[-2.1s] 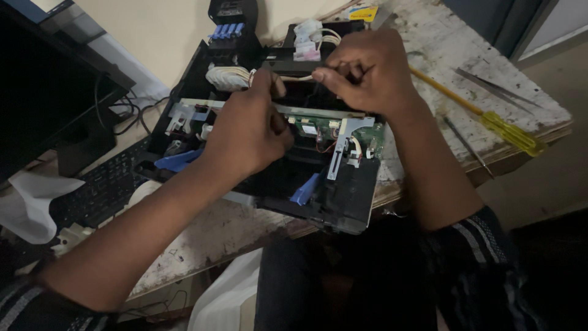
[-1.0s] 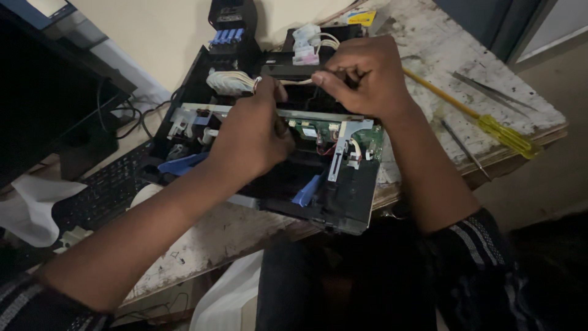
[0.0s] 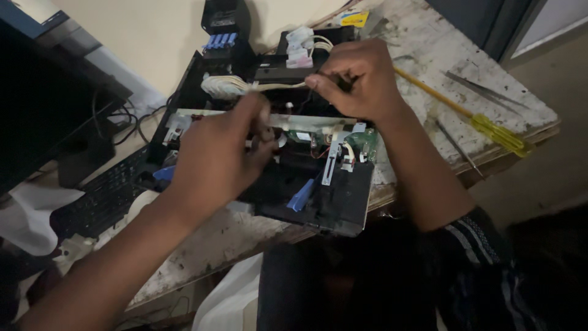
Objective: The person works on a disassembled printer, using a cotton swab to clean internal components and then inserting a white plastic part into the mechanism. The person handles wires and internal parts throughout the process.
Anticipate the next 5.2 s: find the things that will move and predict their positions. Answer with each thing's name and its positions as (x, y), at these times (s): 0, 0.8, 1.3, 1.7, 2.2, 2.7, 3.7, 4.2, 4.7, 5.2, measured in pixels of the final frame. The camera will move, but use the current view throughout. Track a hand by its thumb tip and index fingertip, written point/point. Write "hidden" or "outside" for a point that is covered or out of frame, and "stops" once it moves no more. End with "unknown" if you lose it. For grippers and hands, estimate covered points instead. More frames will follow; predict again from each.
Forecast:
left hand: (272, 147)/(262, 120) (281, 150)/(274, 143) (278, 150)/(277, 145) (280, 145)/(275, 155) (284, 141)/(275, 153) (280, 150)/(277, 145) (279, 149)/(280, 148) (265, 159)/(280, 149) (281, 153)/(280, 154) (288, 150)/(281, 150)
right hand: (311, 78)/(328, 87) (305, 79)/(325, 89) (304, 81)/(325, 89) (300, 81)/(328, 90) (302, 84)/(321, 87) (308, 82)/(330, 93) (313, 80)/(337, 92) (323, 78)/(337, 86) (320, 80)/(342, 91) (318, 80)/(341, 93)

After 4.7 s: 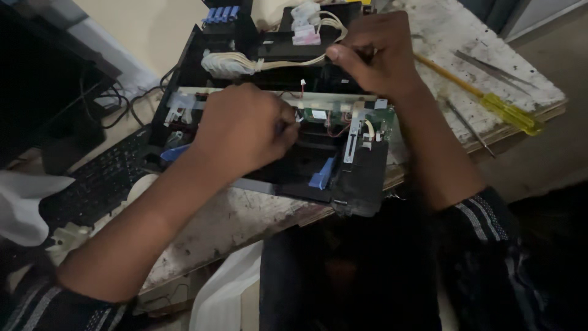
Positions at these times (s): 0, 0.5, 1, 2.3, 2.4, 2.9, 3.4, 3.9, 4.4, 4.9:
left hand: (290, 130)/(289, 131) (297, 126)/(290, 127) (298, 125)/(289, 123) (297, 124)/(291, 118) (296, 123)/(292, 117) (296, 124)/(291, 118) (297, 125)/(291, 118) (299, 126)/(291, 119) (302, 123)/(293, 117) (239, 143)/(239, 129)
right hand: (331, 51)/(354, 65) (329, 52)/(352, 67) (326, 51)/(349, 65) (323, 52)/(345, 67) (322, 54)/(344, 66) (321, 54)/(341, 66) (321, 55)/(341, 67) (318, 57)/(340, 69) (322, 58)/(338, 67) (370, 12)/(365, 33)

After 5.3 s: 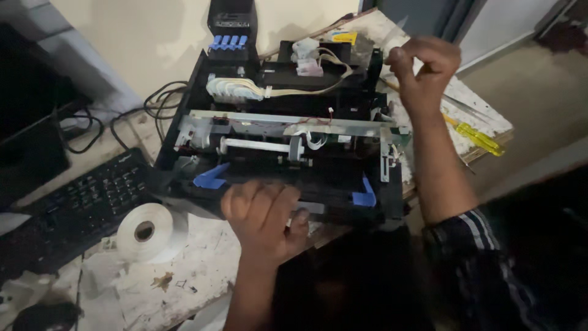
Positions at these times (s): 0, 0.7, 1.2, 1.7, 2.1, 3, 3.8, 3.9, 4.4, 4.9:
black disassembled printer: (283, 131) (275, 129) (271, 127) (270, 127) (264, 126) (260, 127) (252, 129) (253, 130) (261, 129) (264, 129)
left hand: (304, 206)/(295, 186) (292, 212)/(282, 191) (290, 207)/(281, 186) (289, 207)/(280, 184) (287, 206)/(279, 185) (284, 207)/(278, 186) (283, 207)/(275, 187) (285, 208)/(277, 188) (295, 205)/(283, 186) (303, 208)/(288, 187)
right hand: (393, 44)/(390, 62) (330, 117)/(307, 109) (296, 138)/(290, 139) (332, 145)/(312, 135) (317, 136)/(332, 135) (314, 146)/(317, 142) (294, 143)/(299, 134) (286, 118)/(285, 89) (326, 125)/(312, 120) (338, 112)/(319, 111)

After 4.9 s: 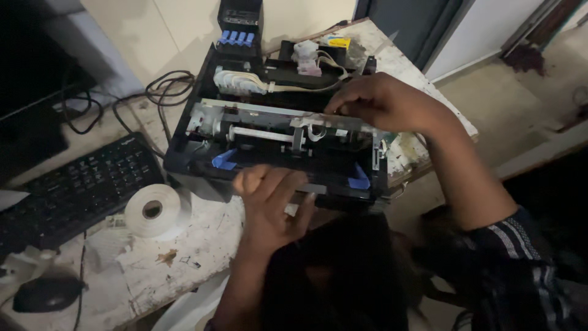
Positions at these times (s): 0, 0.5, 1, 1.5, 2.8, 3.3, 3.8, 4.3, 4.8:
black disassembled printer: (280, 121) (304, 126) (313, 130) (304, 131) (297, 147) (306, 166) (289, 151) stops
white plastic part: (28, 264) (28, 264) (28, 264) (28, 264) (28, 264) (28, 264) (28, 264) (88, 241) (170, 209)
left hand: (311, 195)/(302, 176) (332, 205)/(315, 181) (344, 229)/(271, 207) (331, 226)/(280, 205) (202, 205)/(198, 164) (204, 193)/(199, 159) (92, 299)/(86, 291) (32, 304)/(8, 296) (175, 248)/(91, 206)
right hand: (346, 113)/(329, 111) (422, 89)/(424, 77) (405, 92)/(395, 84) (381, 86)/(384, 79) (404, 162)/(409, 163) (406, 222)/(411, 212) (403, 207)/(404, 205) (379, 225)/(381, 213) (327, 203)/(308, 146)

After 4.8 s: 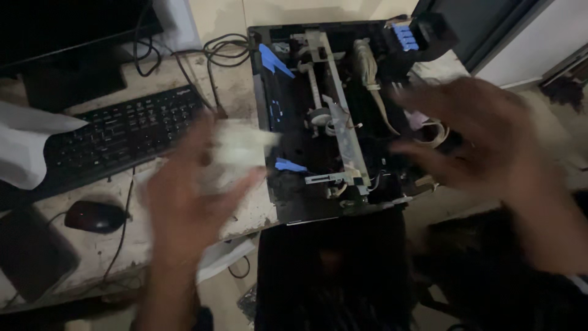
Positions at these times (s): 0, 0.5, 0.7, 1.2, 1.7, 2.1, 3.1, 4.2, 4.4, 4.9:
black disassembled printer: (349, 120) (349, 120) (349, 120) (349, 120) (362, 134) (361, 132) (371, 139) (367, 132) stops
white plastic part: (239, 152) (336, 106) (341, 106) (491, 25) (443, 39) (468, 53) (531, 128) (342, 53) (342, 50) (342, 47)
left hand: (263, 169)/(215, 115) (342, 127)/(311, 58) (353, 117)/(317, 49) (284, 206)/(237, 169) (287, 219)/(275, 201) (266, 193)/(258, 177) (245, 139)/(237, 103) (343, 58)/(336, 42) (343, 54)/(340, 35) (342, 53)/(339, 34)
right hand: (398, 153)/(399, 94) (348, 128)/(329, 65) (358, 128)/(333, 72) (490, 46)/(494, 3) (457, 56)/(452, 21) (489, 68)/(480, 40) (511, 141)/(548, 120) (408, 107)/(405, 104) (404, 107)/(400, 106) (409, 111)/(409, 107)

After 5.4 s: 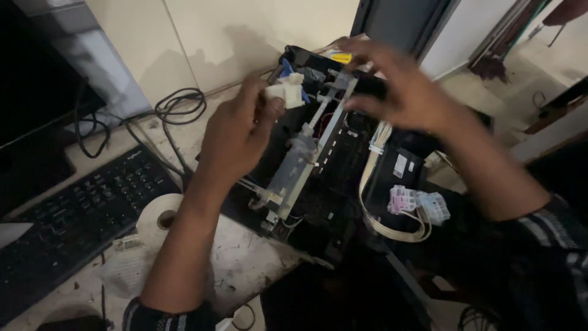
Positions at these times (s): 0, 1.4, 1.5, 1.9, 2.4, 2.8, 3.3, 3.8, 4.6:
white plastic part: (286, 92) (298, 121) (299, 124) (302, 124) (297, 127) (295, 125) (293, 129) stops
left hand: (281, 100)/(269, 95) (293, 164)/(280, 126) (292, 164)/(278, 137) (293, 165)/(289, 146) (293, 170)/(285, 156) (293, 168)/(289, 155) (290, 172)/(285, 164) stops
right hand: (347, 105)/(348, 52) (300, 133)/(295, 111) (301, 135)/(292, 111) (301, 136)/(286, 119) (302, 138)/(293, 120) (303, 142)/(294, 118) (302, 144)/(299, 120) (301, 145)/(302, 119) (301, 141)/(312, 120)

